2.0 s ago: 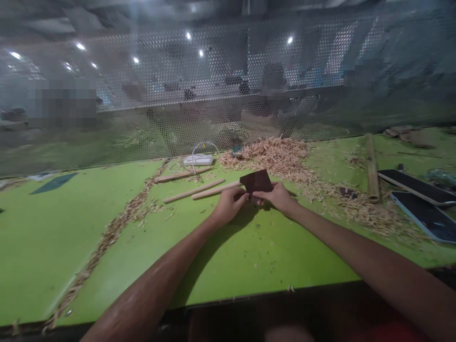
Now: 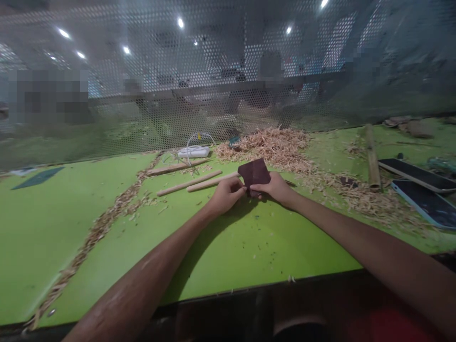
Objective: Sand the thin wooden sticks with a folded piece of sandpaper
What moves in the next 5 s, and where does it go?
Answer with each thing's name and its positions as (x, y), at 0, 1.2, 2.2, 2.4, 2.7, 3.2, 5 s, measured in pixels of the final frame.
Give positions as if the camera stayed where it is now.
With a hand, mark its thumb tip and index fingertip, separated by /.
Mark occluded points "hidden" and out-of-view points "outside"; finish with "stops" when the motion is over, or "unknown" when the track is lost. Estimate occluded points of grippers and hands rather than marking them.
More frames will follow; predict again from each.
left hand: (249, 186)/(243, 193) (254, 187)/(244, 196) (252, 187)/(241, 198) (252, 185)/(242, 195) (249, 188)/(242, 196) (250, 185)/(239, 196) (245, 180)/(246, 178)
right hand: (246, 188)/(253, 185) (248, 184)/(250, 181) (247, 187)/(248, 183) (246, 185)/(252, 185) (246, 186)/(252, 185) (247, 184)/(250, 181) (250, 177)/(254, 176)

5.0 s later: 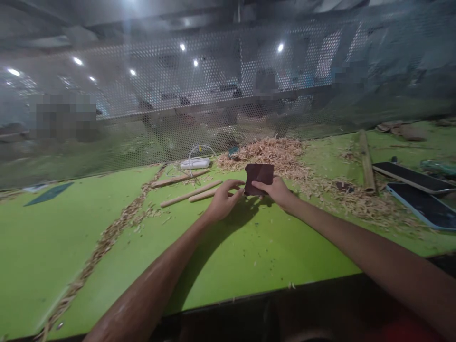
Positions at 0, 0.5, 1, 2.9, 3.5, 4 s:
left hand: (244, 188)/(245, 187) (243, 187)/(238, 192) (247, 188)/(243, 194) (239, 195)/(239, 200) (233, 192)/(234, 197) (230, 188)/(235, 192)
right hand: (248, 185)/(252, 184) (247, 190)/(251, 193) (248, 192)/(251, 190) (248, 196)/(254, 193) (254, 196)/(258, 193) (253, 192)/(257, 191)

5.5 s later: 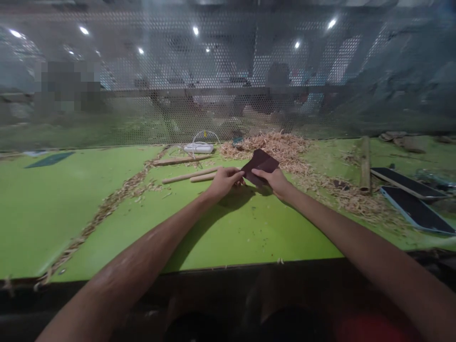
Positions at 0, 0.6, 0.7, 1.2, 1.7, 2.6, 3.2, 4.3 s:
dark brown folded sandpaper: (260, 166) (256, 182) (257, 182) (259, 182) (258, 182) (258, 182) (259, 195) (256, 200)
left hand: (248, 171)/(244, 179) (246, 171)/(244, 171) (246, 171)/(244, 168) (244, 170)/(244, 175) (246, 170)/(242, 172) (242, 170)/(243, 171) (248, 178)/(252, 178) (254, 181)/(252, 187)
right hand: (249, 170)/(254, 170) (252, 176)/(258, 176) (252, 175)/(257, 175) (254, 175)/(258, 174) (254, 174)/(256, 172) (253, 175)/(254, 172) (251, 179)/(248, 178) (248, 180)/(252, 182)

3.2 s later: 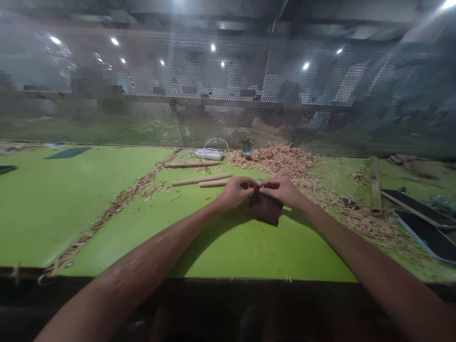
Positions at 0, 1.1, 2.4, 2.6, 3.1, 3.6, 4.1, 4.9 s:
dark brown folded sandpaper: (266, 207) (263, 211) (258, 198) (257, 196) (255, 193) (253, 194) (253, 198) (253, 199)
left hand: (256, 189)/(259, 189) (263, 192)/(260, 198) (256, 192)/(255, 186) (255, 189)/(254, 184) (252, 187)/(253, 178) (258, 184)/(254, 183) (259, 183)/(258, 183) (260, 183)/(258, 182)
right hand: (259, 190)/(256, 189) (257, 190)/(260, 193) (259, 185)/(259, 183) (259, 190)/(258, 180) (259, 188)/(257, 175) (257, 187)/(255, 177) (257, 183)/(256, 181) (256, 181)/(256, 185)

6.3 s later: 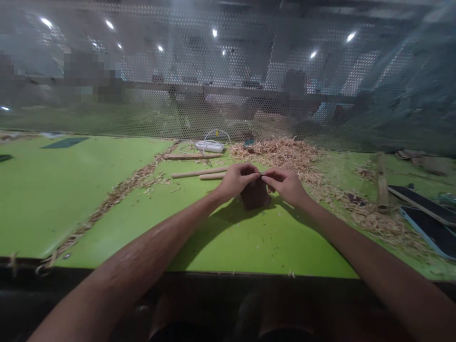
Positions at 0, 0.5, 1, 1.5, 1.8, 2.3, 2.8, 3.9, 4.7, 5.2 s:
dark brown folded sandpaper: (255, 194) (259, 199) (261, 201) (266, 204) (267, 205) (263, 200) (264, 200) (263, 202) (265, 201) (264, 198)
left hand: (262, 175)/(259, 177) (264, 180)/(260, 181) (262, 181)/(260, 184) (260, 186)/(259, 189) (259, 187)/(259, 191) (256, 182)/(254, 186) (261, 182)/(257, 188) (252, 182)/(256, 183) (260, 182)/(260, 184) (258, 184)/(259, 185)
right hand: (259, 177)/(261, 180) (260, 180)/(263, 184) (262, 181)/(262, 184) (266, 184)/(264, 188) (266, 185)/(263, 189) (262, 185)/(259, 187) (262, 186)/(257, 189) (259, 187)/(260, 188) (261, 185)/(261, 188) (263, 181)/(260, 184)

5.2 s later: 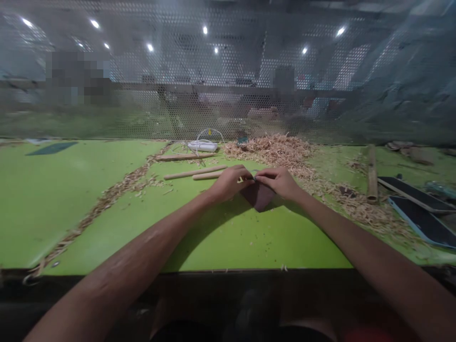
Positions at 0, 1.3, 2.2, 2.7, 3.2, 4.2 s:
dark brown folded sandpaper: (258, 195) (260, 198) (260, 201) (263, 204) (259, 208) (259, 203)
left hand: (252, 181)/(252, 182) (256, 180)/(251, 186) (253, 181)/(248, 188) (255, 182)/(251, 189) (256, 187)/(252, 192) (257, 182)/(252, 187)
right hand: (256, 178)/(253, 181) (254, 177)/(254, 181) (252, 181)/(253, 185) (253, 182)/(258, 187) (252, 187)/(259, 192) (253, 182)/(259, 187)

